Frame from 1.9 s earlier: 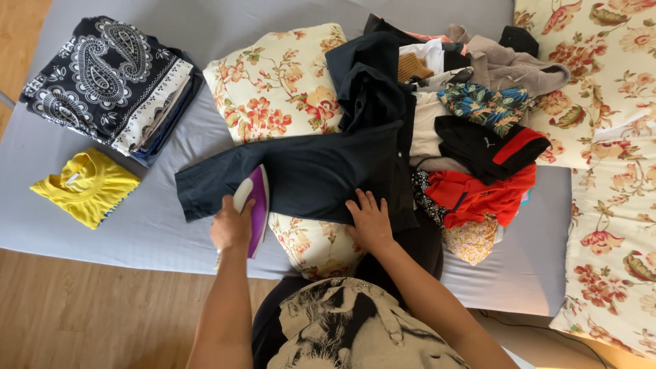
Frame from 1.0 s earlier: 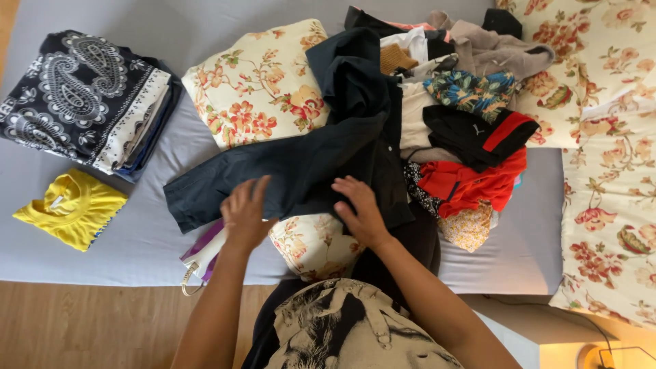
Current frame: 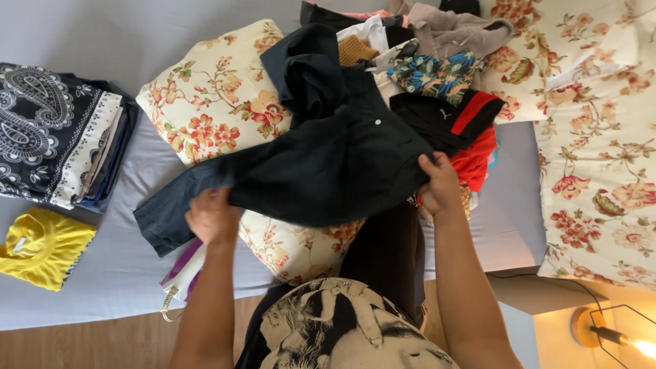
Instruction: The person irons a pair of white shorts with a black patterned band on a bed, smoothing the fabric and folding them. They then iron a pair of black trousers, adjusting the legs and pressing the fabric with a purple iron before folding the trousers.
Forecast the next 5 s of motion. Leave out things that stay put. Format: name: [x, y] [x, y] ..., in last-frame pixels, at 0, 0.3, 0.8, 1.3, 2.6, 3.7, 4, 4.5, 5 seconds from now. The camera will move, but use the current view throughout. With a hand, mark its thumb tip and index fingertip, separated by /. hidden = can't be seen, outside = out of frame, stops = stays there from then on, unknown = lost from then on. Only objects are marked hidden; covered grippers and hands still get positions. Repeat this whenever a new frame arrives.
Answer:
black trousers: [318, 164] [305, 150] [305, 200] [310, 198] [287, 185] [292, 188] [282, 156] [278, 162] [275, 169]
left hand: [219, 201]/[228, 192] [140, 195]/[140, 171] [175, 261]/[185, 256] [224, 165]/[214, 159] [130, 167]/[141, 149] [205, 149]/[191, 149] [145, 120]/[126, 120] [234, 199]/[226, 190] [213, 229]/[204, 226]
right hand: [420, 155]/[427, 157] [443, 149]/[463, 133] [418, 236]/[413, 222] [397, 190]/[406, 185] [398, 184]/[398, 182] [381, 137]/[394, 140] [380, 84]/[388, 79] [367, 152]/[386, 147] [386, 176]/[399, 167]

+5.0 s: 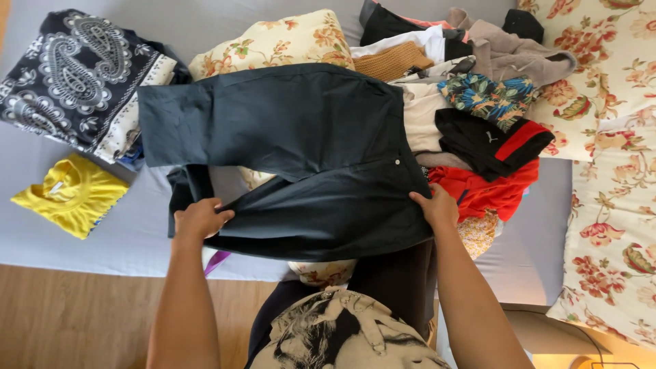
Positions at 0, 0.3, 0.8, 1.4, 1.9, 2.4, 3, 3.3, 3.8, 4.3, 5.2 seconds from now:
purple and white iron: [214, 261] [214, 261] [214, 261] [214, 261] [184, 341] [245, 150] [257, 94] [309, 132] [303, 119] [294, 101] [317, 81]
black trousers: [302, 164] [302, 156] [300, 159] [295, 163] [285, 167] [315, 162] [315, 168] [316, 182] [320, 176] [317, 165] [335, 151]
left hand: [229, 212]/[220, 206] [227, 217]/[207, 216] [221, 245]/[211, 220] [174, 281]/[144, 268] [184, 344]/[183, 312] [258, 156]/[241, 129] [268, 87]/[252, 81] [317, 142]/[310, 122] [304, 134]/[295, 117] [295, 116]/[282, 99] [338, 88]/[324, 71]
right hand: [412, 194]/[427, 188] [381, 192]/[389, 170] [298, 253]/[290, 243] [307, 249]/[288, 243] [300, 270]/[281, 248] [401, 186]/[419, 173] [404, 202]/[413, 202] [397, 150]/[398, 160] [390, 124]/[398, 134] [385, 118]/[392, 123] [411, 109]/[418, 93]

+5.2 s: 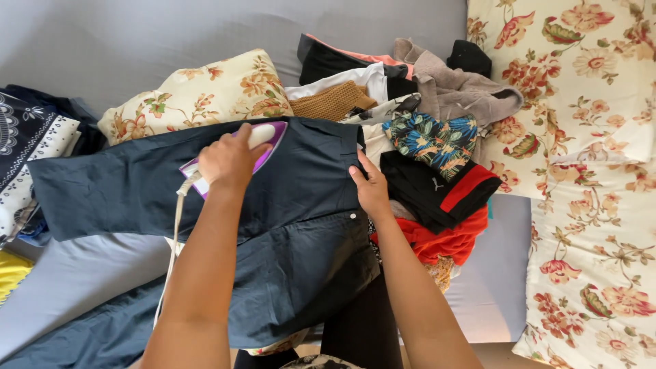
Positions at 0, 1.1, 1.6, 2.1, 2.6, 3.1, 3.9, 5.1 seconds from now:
purple and white iron: [238, 154] [179, 199] [79, 302] [67, 296] [67, 296] [67, 296] [67, 296] [95, 289]
black trousers: [272, 220] [243, 232] [224, 238] [228, 243] [301, 262] [293, 252] [279, 248] [293, 262]
left hand: [269, 150]/[250, 134] [200, 184]/[175, 177] [110, 292]/[94, 274] [164, 246]/[148, 228] [255, 261]/[250, 246] [150, 192]/[163, 170] [148, 222]/[151, 194] [104, 291]/[99, 263]
right hand: [350, 167]/[356, 149] [334, 209]/[333, 182] [339, 213]/[342, 186] [334, 235]/[347, 198] [419, 268]/[432, 234] [326, 186]/[327, 169] [270, 270]/[257, 233] [265, 296]/[275, 258]

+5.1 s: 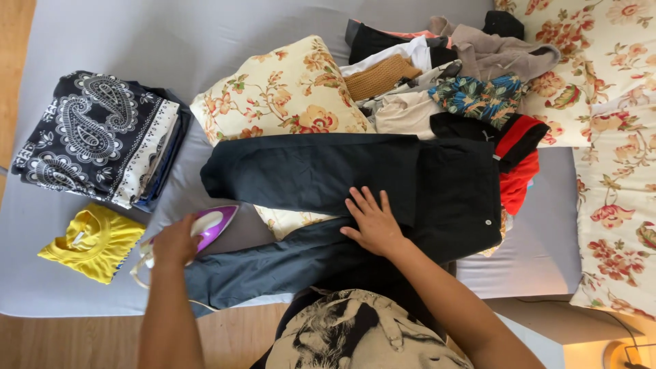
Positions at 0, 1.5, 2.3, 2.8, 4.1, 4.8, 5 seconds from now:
purple and white iron: [197, 232] [313, 189] [222, 198] [219, 165] [310, 175] [309, 167] [267, 158]
black trousers: [348, 205] [348, 205] [367, 202] [388, 188] [390, 204] stops
left hand: [200, 238]/[194, 216] [332, 194]/[333, 172] [215, 181]/[193, 187] [224, 147]/[194, 145] [331, 178]/[326, 158] [328, 169]/[319, 150] [282, 154]/[260, 141]
right hand: [342, 230]/[347, 200] [355, 239]/[344, 215] [358, 148]/[360, 133] [423, 138]/[434, 123] [369, 214]/[362, 190] [369, 216]/[350, 194] [371, 216]/[352, 195]

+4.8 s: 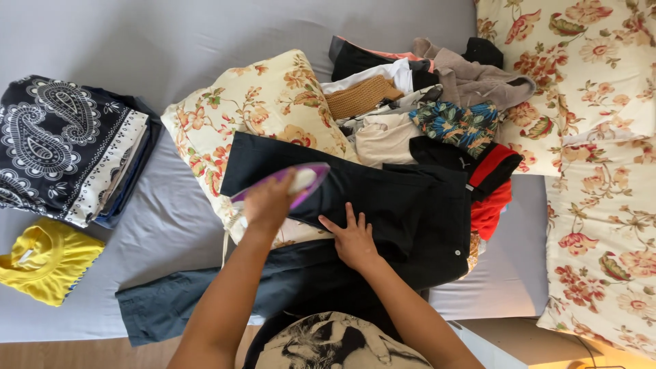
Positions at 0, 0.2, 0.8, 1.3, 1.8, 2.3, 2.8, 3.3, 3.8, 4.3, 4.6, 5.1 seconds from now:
purple and white iron: [282, 188] [240, 176] [168, 220] [180, 226] stops
black trousers: [359, 225] [359, 225] [359, 225] [379, 232] [384, 227] [420, 208] [393, 254] [364, 258] [353, 270] outside outside outside
left hand: [300, 191]/[291, 172] [254, 173]/[232, 160] [184, 217]/[165, 207] [265, 176]/[267, 154] [438, 181]/[466, 163] [454, 160]/[462, 146] [397, 206]/[434, 184] [404, 321]/[438, 307] outside/[446, 348] outside outside outside
right hand: [341, 239]/[322, 217] [343, 239]/[323, 217] [367, 229]/[358, 214] [446, 236]/[456, 217] [451, 249]/[459, 229] [475, 230]/[490, 194] [433, 215]/[438, 216] [460, 224]/[461, 209] [470, 248]/[475, 243] outside outside outside

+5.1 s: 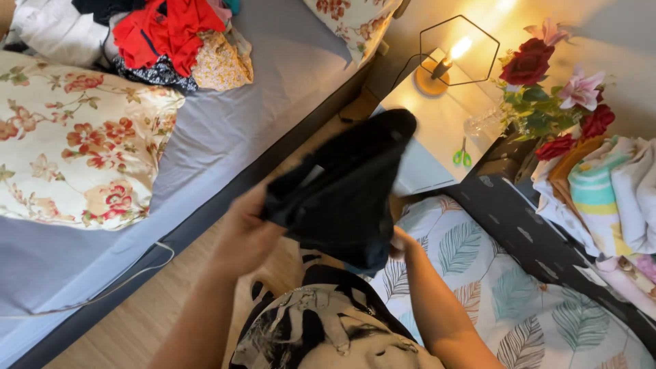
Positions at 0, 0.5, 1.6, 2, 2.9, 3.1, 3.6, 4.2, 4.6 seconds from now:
black trousers: [343, 195] [220, 201] [122, 232] [132, 201] [126, 209] [141, 190] [70, 135] outside outside
left hand: [294, 220]/[300, 194] [132, 261]/[121, 224] [10, 316]/outside [138, 199]/[114, 201] [156, 225]/[123, 208] [198, 239]/[173, 238] [154, 198]/[96, 215] outside outside
right hand: [379, 210]/[373, 233] [339, 189]/[340, 188] [252, 172]/[249, 166] [220, 230]/[206, 163] [169, 222]/[176, 205] [144, 201]/[166, 183] [30, 183]/[8, 160] outside outside

